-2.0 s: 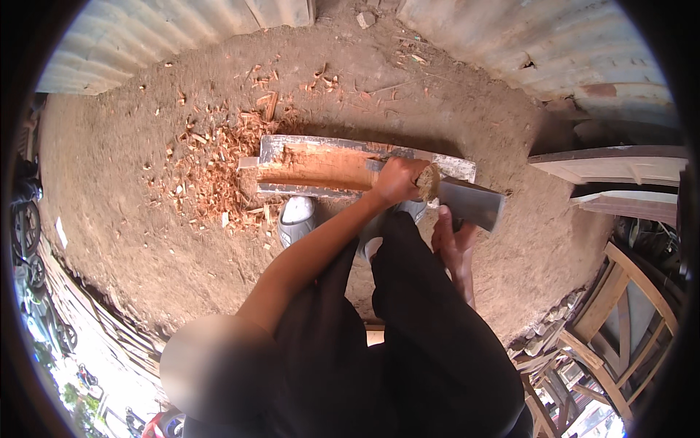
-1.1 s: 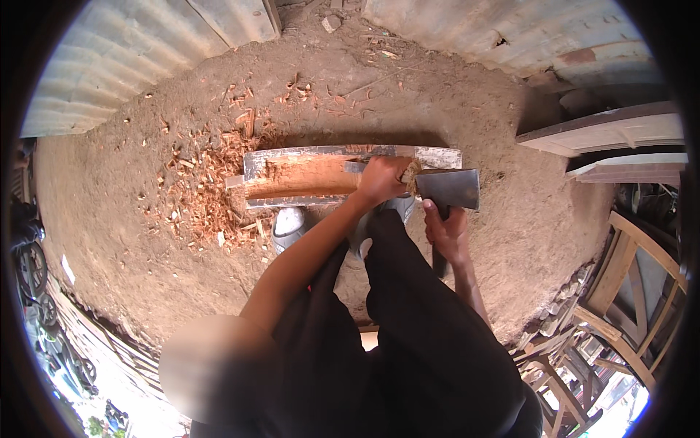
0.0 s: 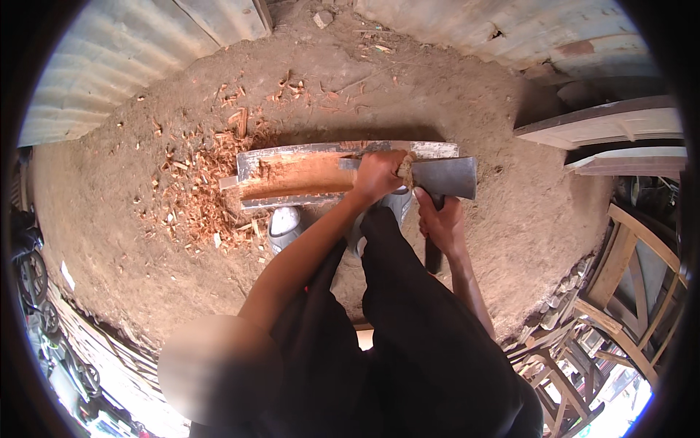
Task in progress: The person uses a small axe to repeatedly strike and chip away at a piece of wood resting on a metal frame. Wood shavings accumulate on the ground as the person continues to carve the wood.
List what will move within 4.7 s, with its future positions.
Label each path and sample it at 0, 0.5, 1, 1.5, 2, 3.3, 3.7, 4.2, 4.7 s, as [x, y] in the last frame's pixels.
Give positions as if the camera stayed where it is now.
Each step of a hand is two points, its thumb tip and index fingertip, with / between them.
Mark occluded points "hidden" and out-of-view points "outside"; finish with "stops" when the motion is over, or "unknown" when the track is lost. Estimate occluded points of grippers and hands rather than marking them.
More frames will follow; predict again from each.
small axe with dark handle: [442, 180] [453, 183] [459, 180] [444, 184] [426, 175] [453, 181] [427, 182] [454, 182] [447, 175]
chisel with frayed wooden handle: [402, 170] [406, 169] [401, 169] [386, 168] [386, 175] [390, 171] [387, 169] [396, 168] [396, 169]
left hand: [407, 172]/[403, 163] [409, 170]/[400, 162] [406, 168]/[398, 163] [399, 159]/[389, 162] [402, 175]/[394, 170] [400, 167]/[392, 162] [402, 161]/[391, 162] [398, 170]/[393, 161] [395, 171]/[391, 162]
right hand: [421, 187]/[425, 206] [426, 185]/[426, 204] [435, 186]/[432, 207] [421, 196]/[423, 218] [412, 186]/[415, 197] [422, 187]/[422, 196] [414, 192]/[413, 200] [426, 188]/[428, 205] [427, 181]/[429, 205]

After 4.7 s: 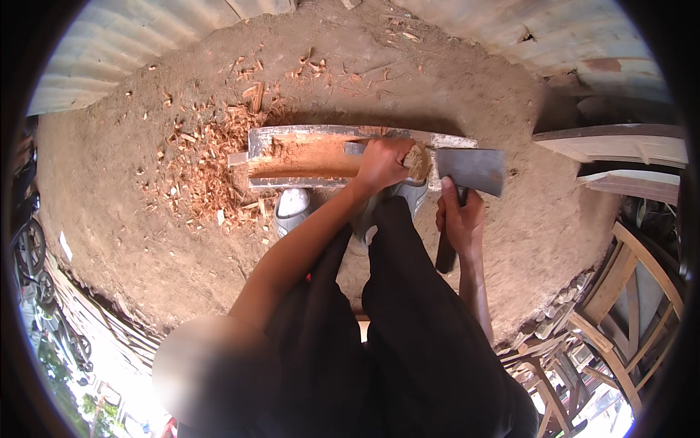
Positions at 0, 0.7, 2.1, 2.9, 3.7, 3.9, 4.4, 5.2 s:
small axe with dark handle: [467, 173] [461, 177] [471, 177] [472, 174] [454, 171] [450, 176] [471, 182] [464, 172]

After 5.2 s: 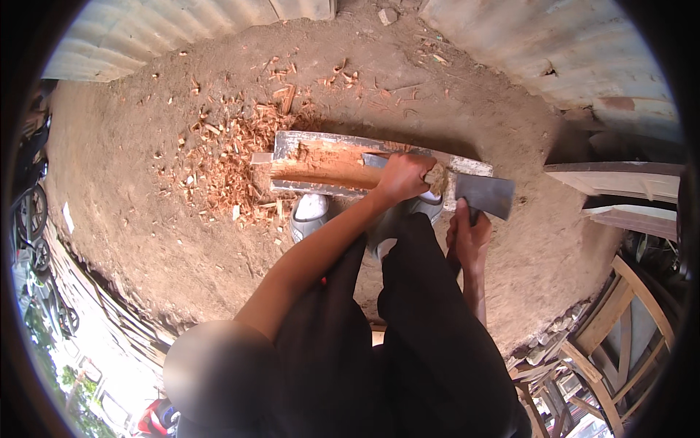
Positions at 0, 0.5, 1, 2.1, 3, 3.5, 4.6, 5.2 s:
small axe with dark handle: [480, 197] [469, 200] [468, 197] [478, 205] [479, 205] [476, 203] [499, 200] [482, 200]
left hand: [427, 181]/[427, 172] [425, 180]/[429, 171] [423, 180]/[428, 171] [436, 188]/[433, 177] [441, 186]/[439, 176] [443, 184]/[438, 176] stops
right hand: [458, 202]/[454, 219] [457, 202]/[454, 225] [455, 199]/[454, 217] [458, 210]/[454, 228] [461, 212]/[465, 206] [461, 205]/[458, 224] [475, 198]/[470, 216] [465, 202]/[461, 223]

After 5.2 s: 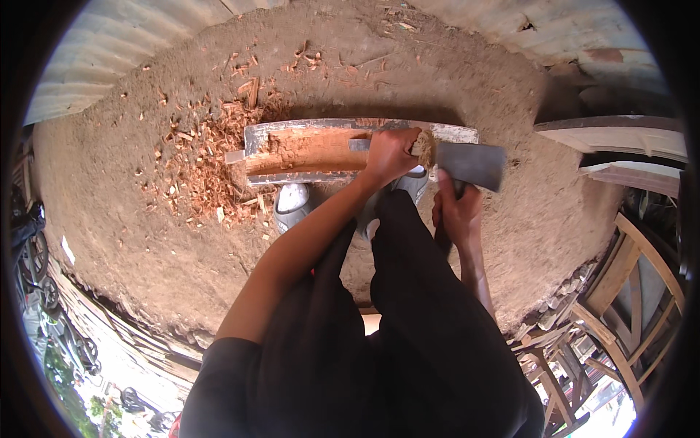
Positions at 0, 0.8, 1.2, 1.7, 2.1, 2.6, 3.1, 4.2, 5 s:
small axe with dark handle: [467, 166] [475, 162] [470, 155] [463, 156] [457, 149] [478, 145] [451, 137] [460, 145] [478, 146]
chisel with frayed wooden handle: [421, 148] [422, 146] [423, 148] [421, 148] [415, 143] [410, 133] [411, 136] stops
left hand: [419, 150]/[414, 143] [420, 148]/[414, 141] [419, 152]/[414, 144] [416, 151]/[412, 143] [419, 144]/[411, 137] [422, 126]/[413, 124] [420, 133]/[414, 125] [411, 143]/[407, 134] [410, 142]/[401, 137]
right hand: [448, 170]/[447, 193] [453, 162]/[452, 185] [450, 166]/[450, 187] [450, 163]/[448, 182] [440, 162]/[442, 182] [451, 155]/[451, 177] [433, 155]/[437, 174] [446, 155]/[448, 177] [440, 159]/[442, 183]

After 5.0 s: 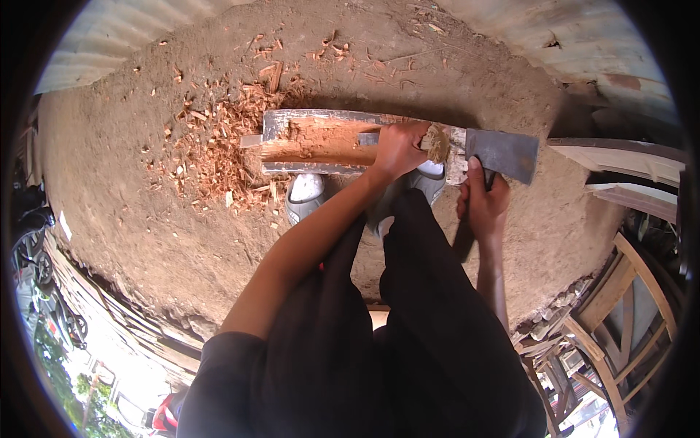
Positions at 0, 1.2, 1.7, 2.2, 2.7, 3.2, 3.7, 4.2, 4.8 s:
small axe with dark handle: [498, 157] [497, 162] [475, 157] [480, 155] [496, 157] [465, 152] [480, 147] [498, 160] [504, 167]
chisel with frayed wooden handle: [432, 142] [433, 144] [430, 147] [430, 142] [429, 143] [422, 150] [424, 152] [441, 154] [449, 155]
left hand: [430, 144]/[422, 138] [425, 148]/[421, 140] [424, 146]/[420, 139] [423, 145]/[421, 138] [422, 144]/[420, 137] [418, 152]/[414, 145] [419, 155]/[417, 145] [443, 159]/[440, 145] [445, 159]/[440, 150]
right hand: [461, 165]/[460, 188] [469, 167]/[464, 185] [459, 167]/[457, 184] [465, 159]/[459, 178] [466, 162]/[461, 183] [451, 165]/[446, 187] [465, 159]/[458, 178] [485, 169]/[474, 187] [485, 177]/[477, 193]

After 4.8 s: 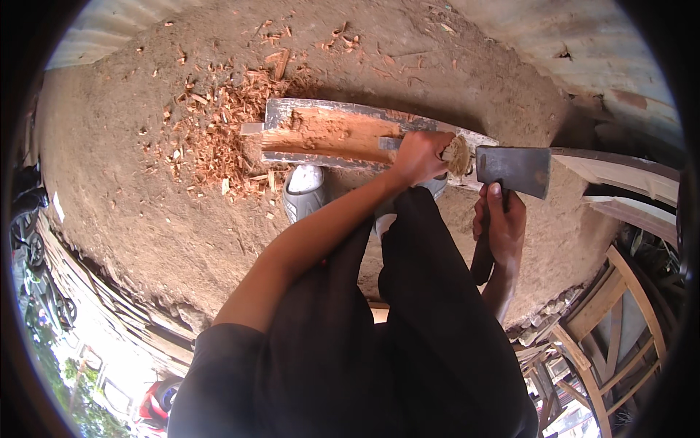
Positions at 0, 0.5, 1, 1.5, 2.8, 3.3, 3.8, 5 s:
small axe with dark handle: [510, 172] [491, 169] [509, 172] [503, 164] [489, 169] [512, 174] [496, 165] [516, 177]
right hand: [490, 180]/[480, 195] [475, 176]/[467, 194] [485, 173]/[477, 192] [481, 175]/[474, 192] [479, 175]/[470, 192] [486, 175]/[479, 195] [481, 175]/[474, 196] [476, 199]/[477, 193]

